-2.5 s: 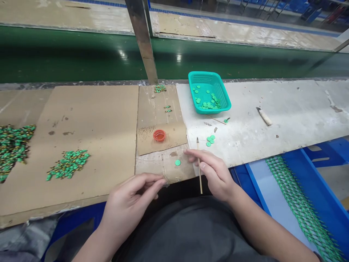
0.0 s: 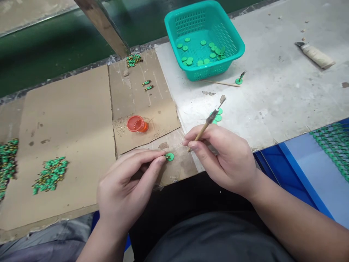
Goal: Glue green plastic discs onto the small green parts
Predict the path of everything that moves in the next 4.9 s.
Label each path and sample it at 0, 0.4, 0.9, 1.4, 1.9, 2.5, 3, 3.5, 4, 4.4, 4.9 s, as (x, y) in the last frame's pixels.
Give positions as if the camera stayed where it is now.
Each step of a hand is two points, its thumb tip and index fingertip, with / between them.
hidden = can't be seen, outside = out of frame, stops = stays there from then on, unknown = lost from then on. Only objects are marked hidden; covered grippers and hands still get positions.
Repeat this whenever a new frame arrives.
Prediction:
wooden-handled glue applicator: (206, 125) (207, 124) (205, 121) (193, 116) (191, 116) (177, 123) (201, 121) (186, 110) (179, 120) (209, 124) (204, 129)
small green and gold part: (166, 156) (167, 157) (169, 158) hidden hidden hidden (170, 160) (162, 164) (152, 171) (142, 177) (118, 232)
green plastic disc: (170, 156) (170, 156) (170, 156) hidden hidden hidden (173, 156) (173, 157) (165, 165) (157, 174) (151, 214)
left hand: (162, 158)/(166, 157) (162, 162)/(168, 158) (166, 160)/(171, 157) (167, 158)/(171, 157) (166, 158)/(172, 158) (166, 159)/(171, 159) (165, 159)/(171, 157) (166, 158)/(173, 157) (166, 158)/(170, 158) (144, 169)/(143, 170) (116, 207)/(128, 217)
right hand: (189, 146)/(184, 146) (190, 145)/(182, 146) (184, 153)/(179, 157) (172, 157)/(172, 164) (171, 157)/(172, 164) (170, 156)/(169, 163) (175, 152)/(180, 164) (170, 151)/(175, 161) (172, 152)/(172, 160) (185, 147)/(193, 152) (181, 150)/(188, 156)

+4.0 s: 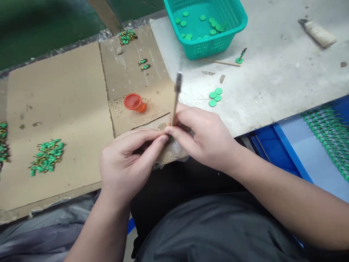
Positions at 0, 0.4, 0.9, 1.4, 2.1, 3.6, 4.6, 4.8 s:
wooden-handled glue applicator: (177, 93) (207, 98) (203, 103) (193, 98) (169, 102) (201, 100) (201, 100) (191, 106)
small green and gold part: (151, 144) (141, 147) (120, 183) (159, 142) hidden (122, 181) (149, 146) (157, 144)
green plastic disc: (163, 144) (156, 151) (150, 181) (163, 140) hidden (148, 179) (158, 143) (163, 141)
left hand: (164, 136)/(168, 136) (142, 139)/(141, 142) (116, 159)/(129, 172) (155, 145)/(164, 140) (155, 144)/(164, 141) (128, 167)/(131, 168) (149, 148)/(151, 149) (153, 146)/(159, 146)
right hand: (170, 127)/(170, 135) (183, 122)/(191, 128) (179, 123)/(186, 132) (172, 128)/(178, 138) (157, 135)/(161, 143) (177, 124)/(183, 132) (174, 131)/(180, 138) (167, 138)/(176, 147)

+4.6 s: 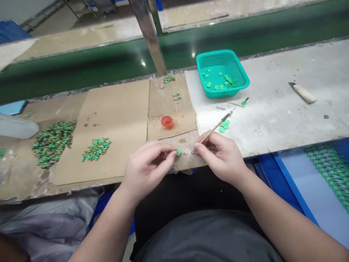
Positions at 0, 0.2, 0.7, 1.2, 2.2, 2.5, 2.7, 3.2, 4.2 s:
wooden-handled glue applicator: (215, 127) (208, 130) (200, 126) (197, 127) (187, 128) (188, 132) (199, 135) (196, 143) (216, 132)
small green and gold part: (176, 152) (179, 152) hidden hidden hidden hidden hidden hidden (163, 165)
green plastic disc: (178, 152) (181, 152) (182, 153) hidden hidden hidden hidden hidden (169, 172)
left hand: (176, 153)/(177, 155) (177, 153)/(181, 154) (178, 151)/(184, 151) (178, 150)/(183, 152) (177, 151)/(183, 153) (177, 152)/(183, 154) (177, 152)/(183, 154) (177, 152)/(183, 154) (164, 159)/(160, 162)
right hand: (195, 145)/(197, 150) (190, 148)/(194, 156) (183, 148)/(183, 154) (181, 150)/(180, 153) (179, 150)/(179, 155) (180, 150)/(180, 155) (180, 151)/(179, 155) (179, 154)/(178, 159) (196, 144)/(201, 149)

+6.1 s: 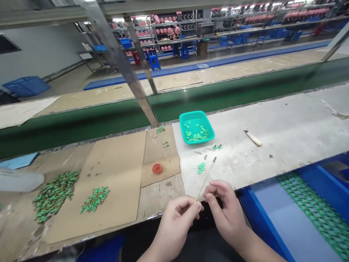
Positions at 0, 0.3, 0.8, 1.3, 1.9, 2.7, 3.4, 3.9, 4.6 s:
wooden-handled glue applicator: (206, 180) (209, 184) (191, 177) (191, 181) (195, 180) (199, 179) (197, 181) (198, 178) (183, 156)
green plastic disc: hidden hidden hidden (179, 181) (182, 182) (175, 190) (168, 192) (169, 196) (169, 196)
green plastic disc: hidden hidden hidden hidden (185, 181) (187, 181) (180, 187) stops
left hand: (203, 203)/(203, 220) (203, 222)/(204, 224) (168, 213)/(174, 214) (174, 184)/(181, 177) (176, 185)/(181, 179) (172, 191)/(176, 190) (166, 194)/(170, 190) (132, 209)/(137, 205) (81, 173)/(75, 171)
right hand: (208, 195)/(206, 190) (199, 179)/(197, 181) (186, 178)/(182, 180) (184, 183)/(180, 181) (185, 183)/(182, 181) (191, 183)/(188, 181) (186, 179)/(184, 176) (181, 174)/(177, 172) (171, 160)/(172, 165)

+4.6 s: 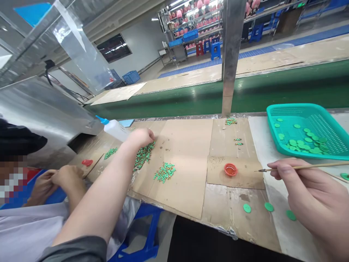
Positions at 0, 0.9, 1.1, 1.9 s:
wooden-handled glue applicator: (311, 167) (314, 164) (313, 165) (278, 158)
small green and gold part: hidden (147, 159) (156, 164) (211, 192)
left hand: (156, 139)/(152, 136) (147, 154)/(142, 153) (149, 157)/(143, 159) (218, 194)/(218, 196)
right hand: (276, 162)/(269, 170) (275, 164)/(268, 172) (273, 165)/(267, 171) (264, 154)/(260, 164)

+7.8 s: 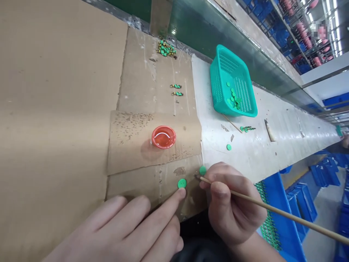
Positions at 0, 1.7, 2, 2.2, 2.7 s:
wooden-handled glue applicator: (270, 208) (238, 219) (257, 217) (268, 206) (233, 210)
right hand: (215, 185)/(207, 189) (210, 202)/(200, 198) (221, 201)/(208, 193) (236, 196)/(224, 189) (208, 188)/(196, 189)

